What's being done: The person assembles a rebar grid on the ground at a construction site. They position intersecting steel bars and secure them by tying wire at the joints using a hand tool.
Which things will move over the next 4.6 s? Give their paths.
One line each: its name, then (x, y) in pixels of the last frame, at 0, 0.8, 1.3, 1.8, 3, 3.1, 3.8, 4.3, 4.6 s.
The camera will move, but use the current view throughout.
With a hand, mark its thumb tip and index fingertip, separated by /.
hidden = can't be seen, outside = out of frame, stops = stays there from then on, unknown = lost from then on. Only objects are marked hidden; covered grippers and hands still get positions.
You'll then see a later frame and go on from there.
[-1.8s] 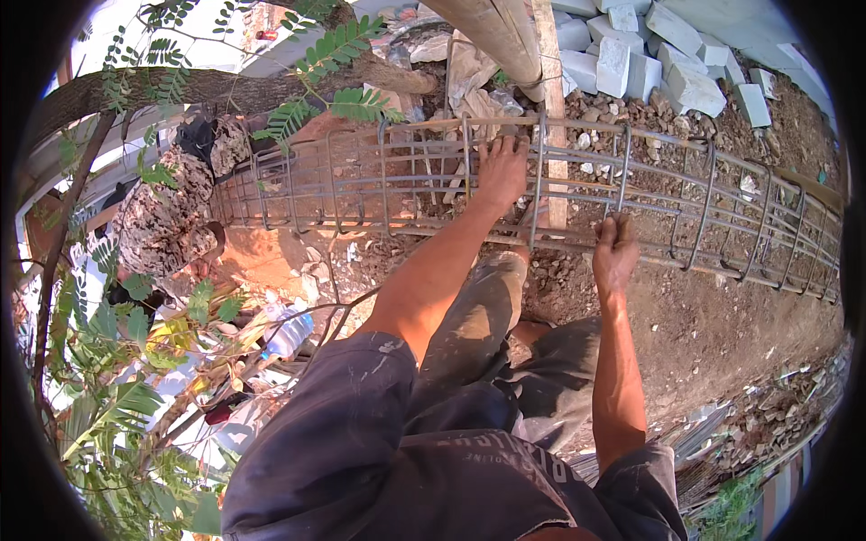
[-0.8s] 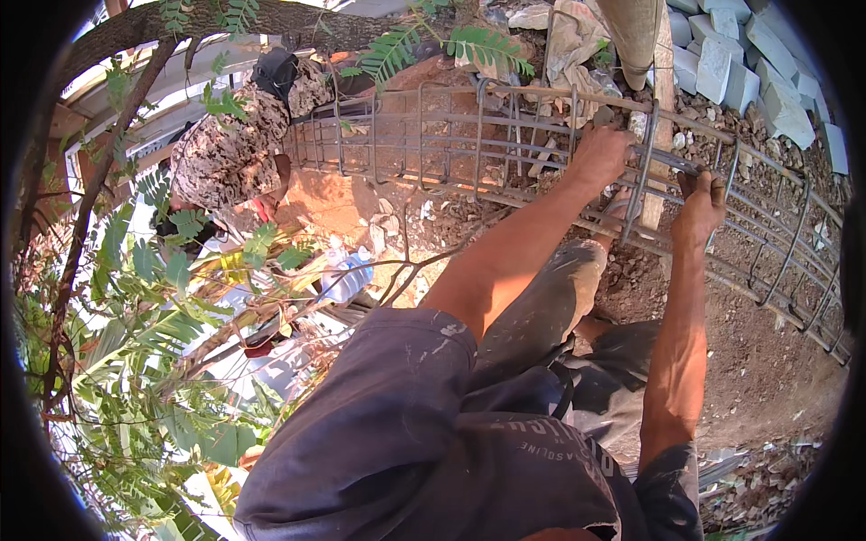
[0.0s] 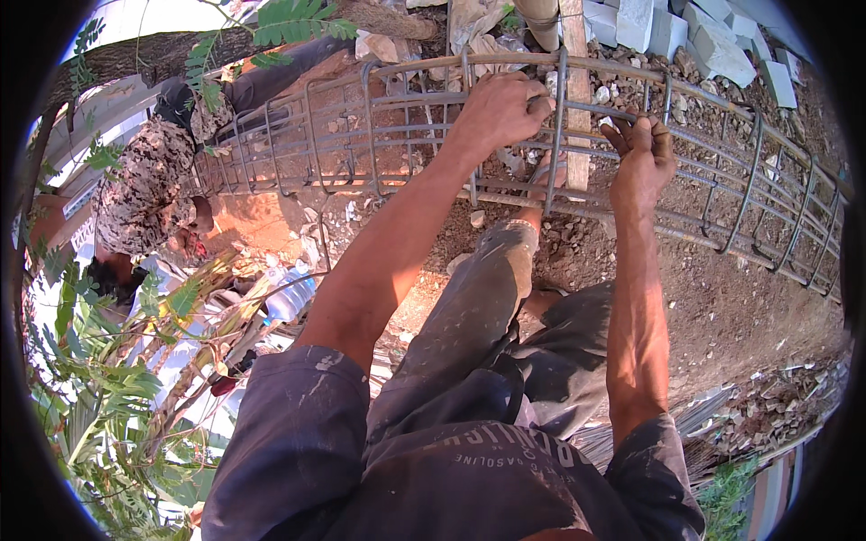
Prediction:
thin tie wire: (579, 116) (560, 105) (557, 111) (580, 107) (571, 79) (573, 84) (571, 104) (560, 104) (518, 84)
left hand: (550, 106)/(545, 89) (554, 90)/(542, 84) (548, 109)/(547, 97) (568, 107)/(573, 100) (555, 93)/(570, 62) (554, 100)/(569, 67) (552, 82)/(569, 93) (541, 87)/(555, 99) (507, 66)/(522, 76)
right hand: (643, 120)/(633, 114) (562, 116)/(557, 117) (569, 125)/(569, 130) (579, 112)/(579, 114) (592, 91)/(582, 81) (590, 92)/(589, 82) (584, 95)/(590, 95) (606, 167)/(606, 155) (643, 345)/(638, 342)

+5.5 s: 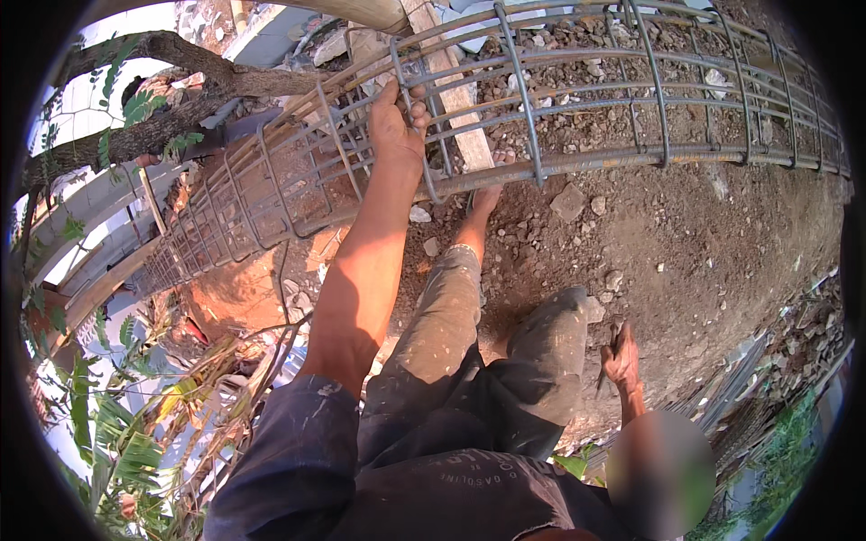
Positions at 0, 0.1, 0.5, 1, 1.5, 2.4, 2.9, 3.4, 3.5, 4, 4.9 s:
steel tying pincers: (609, 357) (635, 328) (488, 110) (425, 60) (423, 68) (419, 50) (441, 35) (461, 22) (465, 17) (476, 34) (573, 273)
thin tie wire: (405, 87) (417, 87) (437, 87) (444, 79) (465, 73) (452, 80) (464, 78) hidden hidden hidden hidden
left hand: (390, 79)/(402, 80) (402, 79)/(413, 81) (424, 81)/(431, 83) (427, 74)/(449, 80) (445, 72)/(467, 80) (430, 72)/(455, 86) (450, 86)/(465, 91) (521, 36)/(498, 20) (530, 40)/(508, 17) (532, 24)/(515, 15) (510, 223)/(494, 199)
right hand: (606, 349)/(620, 324) (626, 346)/(632, 319) (600, 148)/(546, 93) (509, 28)/(478, 37) (492, 24)/(473, 41) outside outside outside outside (558, 26)/outside (669, 345)/(673, 328)

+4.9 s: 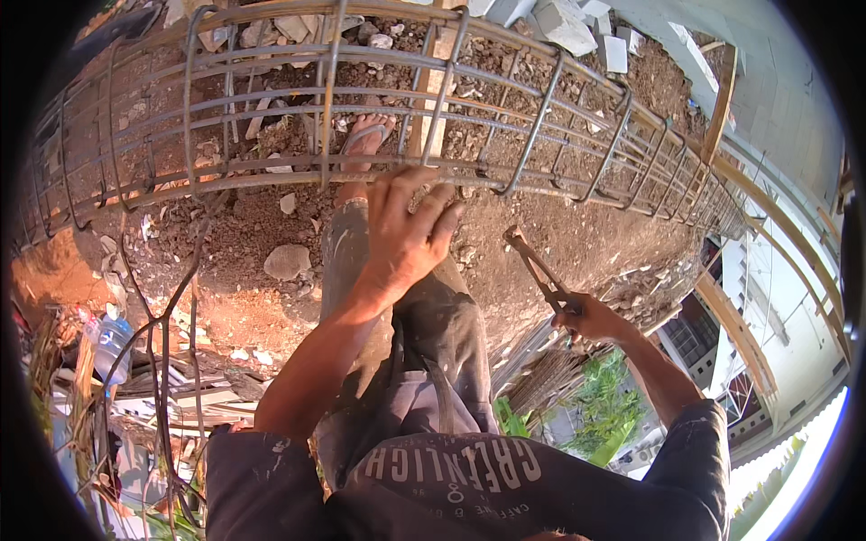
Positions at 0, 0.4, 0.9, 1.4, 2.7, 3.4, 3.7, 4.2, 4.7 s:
steel tying pincers: (541, 270) (506, 324) (548, 320) (566, 267) stops
thin tie wire: hidden hidden hidden (386, 202) (553, 362) (555, 353) (502, 341) (504, 335) (494, 315)
left hand: (481, 218)/(480, 196) (353, 113)/(332, 99) (274, 38)/(244, 28) (413, 207)/(401, 189) (547, 360)/(543, 360) (541, 356)/(537, 355) (543, 295)/(547, 287) (544, 240)/(548, 238) (498, 208)/(499, 194)
right hand: (555, 310)/(552, 298) (485, 343)/(485, 347) (524, 321)/(532, 332) (482, 327)/(485, 323) (574, 366)/(570, 354) (576, 352)/(576, 336) (476, 371)/(477, 355) (485, 378)/(485, 368) (516, 355)/(515, 347)

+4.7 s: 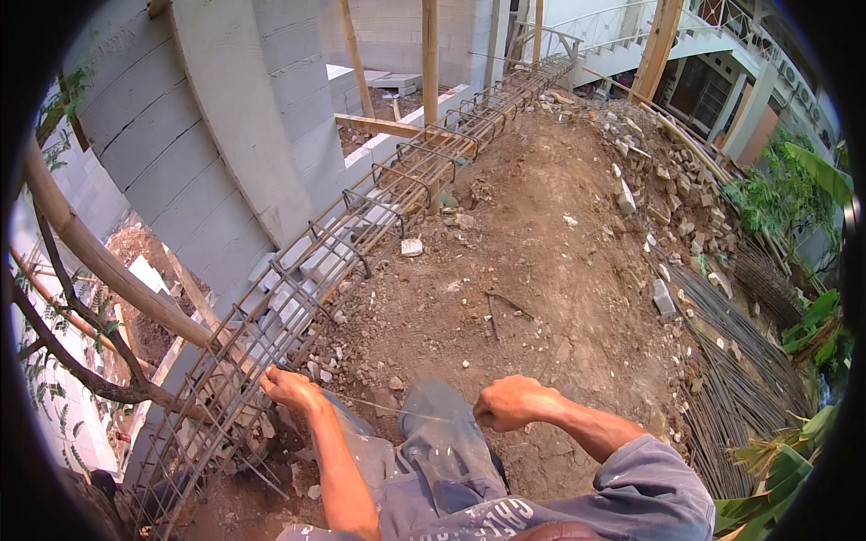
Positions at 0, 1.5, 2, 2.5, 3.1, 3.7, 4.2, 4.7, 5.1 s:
thin tie wire: (386, 408) (447, 348) (477, 322) (388, 417) (353, 414) (338, 384) (329, 384) (361, 431) (383, 449)
left hand: (269, 371)/(279, 368) (388, 424)/(390, 414) (455, 403)/(445, 389) (319, 387)/(322, 379) (265, 385)/(269, 372) (244, 391)/(254, 384) (231, 389)/(234, 380) (248, 396)/(250, 387) (272, 439)/(276, 433)
right hand: (481, 399)/(478, 397) (485, 238)/(488, 233) (447, 182)/(445, 158) (412, 434)/(404, 425) (396, 428)/(385, 417) (414, 380)/(426, 381) (419, 384)/(426, 392) (449, 410)/(453, 408) (464, 411)/(470, 408)

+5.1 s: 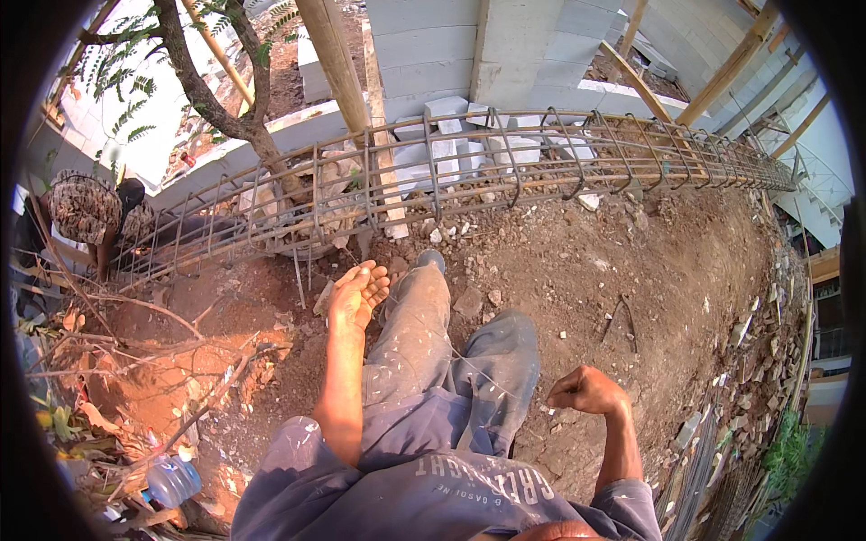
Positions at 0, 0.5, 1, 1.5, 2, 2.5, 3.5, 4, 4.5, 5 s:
thin tie wire: (467, 360) (466, 305) (458, 314) (462, 345) (389, 223) (381, 223) (350, 222) (359, 215) (363, 214) (335, 252)
left hand: (364, 266)/(372, 263) (349, 267)/(314, 256) (331, 270)/(294, 276) (419, 290)/(387, 259) (328, 217)/(325, 204) (319, 242)/(318, 227) (305, 243)/(308, 237) (331, 218)/(329, 231) (341, 222)/(336, 229) (334, 215)/(323, 221)
right hand: (558, 386)/(560, 387) (584, 340)/(585, 345) (592, 324)/(592, 333) (507, 341)/(508, 328) (470, 225)/(464, 229) (460, 202)/(460, 202) (388, 202)/(396, 209) (388, 201)/(394, 208) (385, 200)/(392, 205) (330, 271)/(341, 275)

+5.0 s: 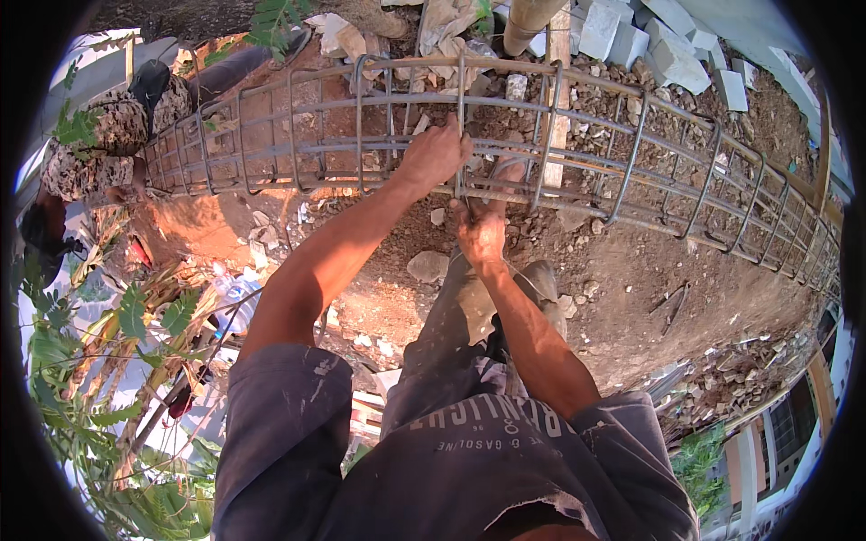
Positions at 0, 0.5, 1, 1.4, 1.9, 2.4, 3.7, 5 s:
thin tie wire: (463, 183) (449, 181) (474, 165) (465, 156) (462, 150) (460, 148) (460, 146) (479, 154)
left hand: (468, 138)/(448, 127) (461, 148)/(448, 145) (464, 152)/(454, 133) (462, 150)/(445, 126) (460, 135)/(442, 116) (454, 141)/(455, 134) (448, 163)/(452, 135) (468, 145)/(473, 148)
right hand: (453, 207)/(464, 205) (450, 205)/(458, 202) (503, 193)/(495, 175) (468, 175)/(464, 161) (471, 164)/(466, 165) (466, 157)/(465, 159) (465, 151)/(480, 158) (505, 156)/(517, 151)

